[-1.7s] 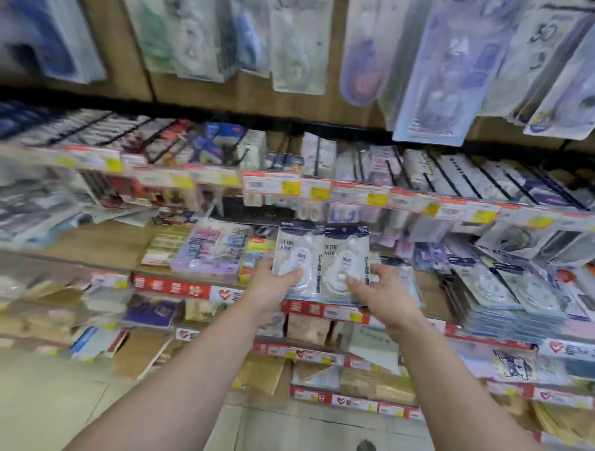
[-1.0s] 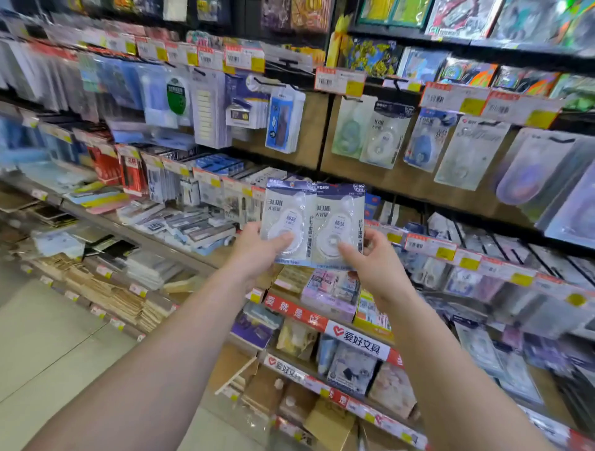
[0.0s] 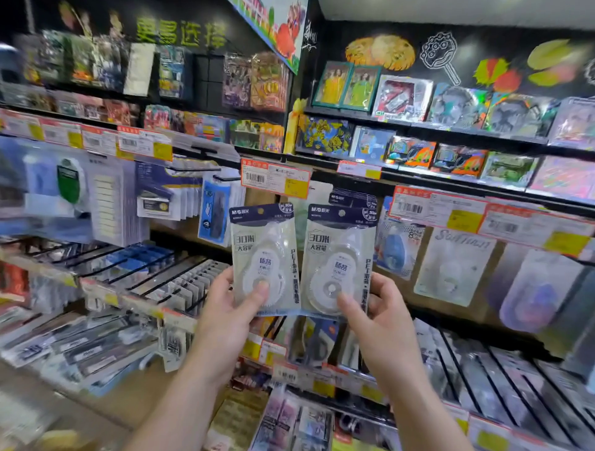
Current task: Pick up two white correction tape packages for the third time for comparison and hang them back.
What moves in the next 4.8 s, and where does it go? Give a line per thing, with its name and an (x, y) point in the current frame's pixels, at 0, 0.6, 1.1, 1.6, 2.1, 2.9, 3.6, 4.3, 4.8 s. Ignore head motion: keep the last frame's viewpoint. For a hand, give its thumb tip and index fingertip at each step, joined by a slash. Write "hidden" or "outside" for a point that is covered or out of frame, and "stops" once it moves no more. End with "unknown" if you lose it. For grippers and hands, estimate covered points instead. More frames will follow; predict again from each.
white correction tape package: (338, 262) (343, 259) (340, 257) (344, 248) (343, 241) (345, 236) hidden hidden hidden
white correction tape package: (265, 259) (272, 251) (265, 253) (269, 252) (271, 247) (277, 250) (324, 256) (337, 253) (342, 246)
left hand: (270, 286)/(255, 263) (271, 277)/(262, 257) (264, 278)/(258, 258) (267, 277)/(261, 255) (270, 272)/(264, 252) (275, 274)/(269, 254) (315, 286)/(311, 257) (323, 283)/(323, 268) (323, 274)/(306, 292)
right hand: (338, 293)/(352, 274) (341, 287)/(357, 272) (339, 281)/(353, 274) (344, 270)/(343, 290) (346, 255)/(342, 273) (347, 266)/(367, 270) (327, 289)/(328, 304) (343, 287)/(347, 308) (347, 277)/(358, 298)

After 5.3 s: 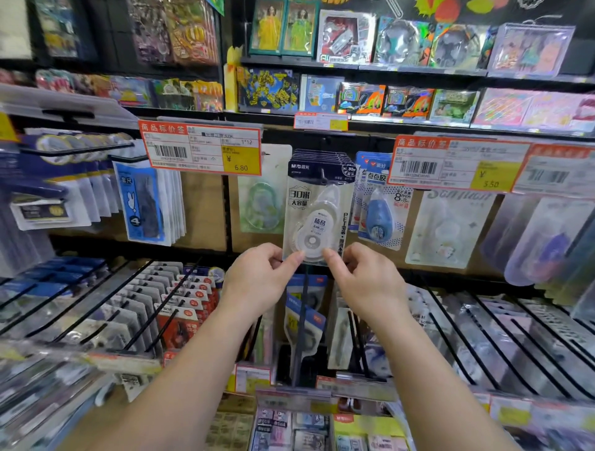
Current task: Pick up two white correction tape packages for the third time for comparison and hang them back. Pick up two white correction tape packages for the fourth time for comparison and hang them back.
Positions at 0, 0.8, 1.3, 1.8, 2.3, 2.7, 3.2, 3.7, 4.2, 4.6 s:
left hand: (303, 246)/(286, 263) (302, 302)/(274, 274) outside outside outside outside outside outside outside outside
right hand: (328, 245)/(344, 268) (324, 301)/(340, 273) outside/(351, 435) outside outside outside outside outside outside outside

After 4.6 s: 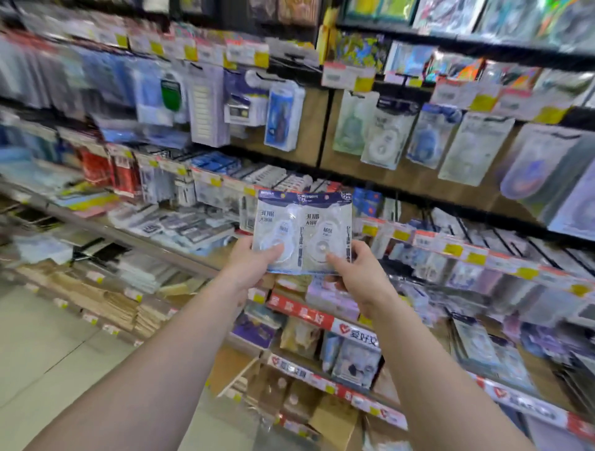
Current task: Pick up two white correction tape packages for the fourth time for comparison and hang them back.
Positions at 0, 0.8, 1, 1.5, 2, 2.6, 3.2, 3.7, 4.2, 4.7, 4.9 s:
white correction tape package: (326, 232) (389, 146) (390, 142) (389, 143) (387, 141) (389, 137) (388, 138) (389, 137) (393, 128) hidden hidden
white correction tape package: (278, 232) (333, 141) (335, 139) (337, 136) (340, 142) (342, 142) (344, 143) (346, 143) (363, 141) (385, 133) (385, 134)
left hand: (282, 244)/(274, 243) (332, 158)/(322, 151) (337, 155)/(324, 148) (340, 154)/(328, 147) (339, 159)/(332, 151) (339, 161)/(333, 153) (342, 162)/(336, 154) (344, 162)/(337, 154) (359, 163)/(354, 153) (381, 153)/(374, 143) (382, 154)/(376, 145)
right hand: (326, 251)/(335, 246) (388, 165)/(401, 155) (390, 163)/(398, 152) (388, 163)/(397, 153) (385, 160)/(384, 163) (389, 157)/(387, 160) (388, 155)/(387, 159) (388, 159)/(393, 165) (371, 165)/(372, 169) (388, 162)/(386, 169) (389, 162)/(387, 170)

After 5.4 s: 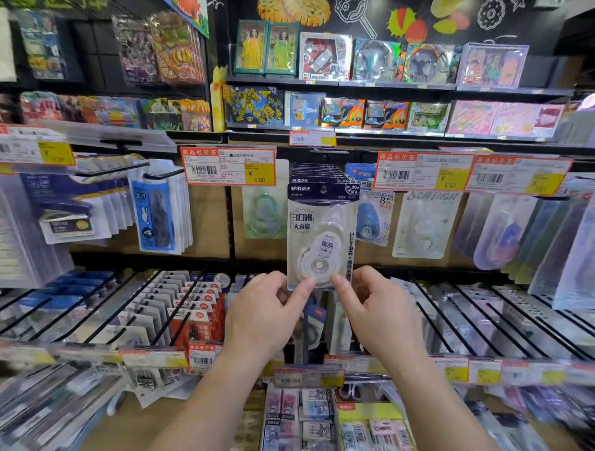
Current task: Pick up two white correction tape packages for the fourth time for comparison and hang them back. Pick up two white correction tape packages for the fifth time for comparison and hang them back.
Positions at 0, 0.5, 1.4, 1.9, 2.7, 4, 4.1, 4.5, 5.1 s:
white correction tape package: (322, 237) (320, 228) (319, 223) (318, 233) stops
white correction tape package: hidden hidden hidden hidden (499, 443) (499, 443) (496, 439) (484, 441) (481, 450)
left hand: (309, 274)/(285, 305) (306, 263)/(287, 286) (308, 257)/(289, 281) (307, 296)/(273, 280) outside outside (525, 450)/outside outside outside
right hand: (336, 273)/(353, 293) (331, 262)/(345, 276) (330, 255)/(341, 265) (329, 300)/(346, 275) outside/(440, 442) outside/(533, 450) outside/(530, 450) outside outside

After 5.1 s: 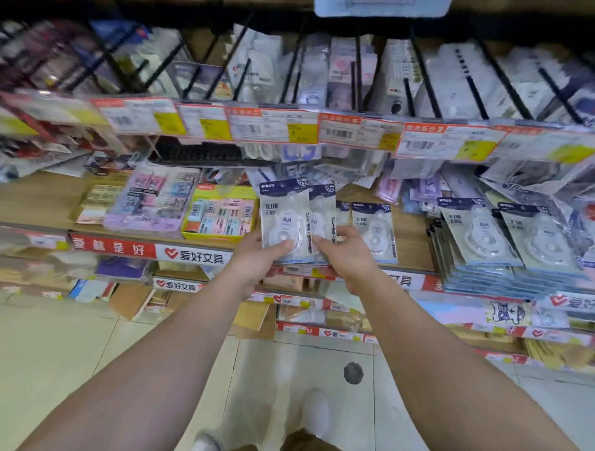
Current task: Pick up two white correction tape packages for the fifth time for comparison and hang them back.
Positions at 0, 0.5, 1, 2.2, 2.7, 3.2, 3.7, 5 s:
white correction tape package: (285, 221) (97, 246) outside outside outside outside outside outside
white correction tape package: (318, 223) (160, 233) outside outside outside outside outside hidden
left hand: (294, 242)/(285, 237) (114, 270)/(105, 264) outside outside outside outside outside outside
right hand: (311, 234)/(327, 232) (158, 254)/(186, 235) outside outside outside outside outside outside

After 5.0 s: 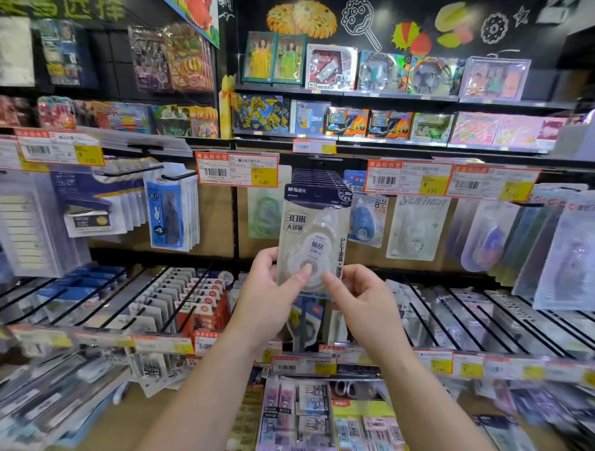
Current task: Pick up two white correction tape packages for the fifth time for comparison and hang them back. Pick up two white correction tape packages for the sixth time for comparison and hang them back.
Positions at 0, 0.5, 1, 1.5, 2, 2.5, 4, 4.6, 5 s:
left hand: (310, 265)/(296, 248) (314, 261)/(300, 246) (313, 261)/(300, 257) (309, 263)/(292, 276) (312, 263)/(291, 271) (312, 303)/(273, 293) outside/(452, 439) outside/(458, 442) outside
right hand: (324, 271)/(327, 282) (327, 266)/(330, 279) (329, 270)/(336, 284) (327, 265)/(338, 278) (329, 263)/(338, 273) (335, 300)/(344, 285) outside outside outside

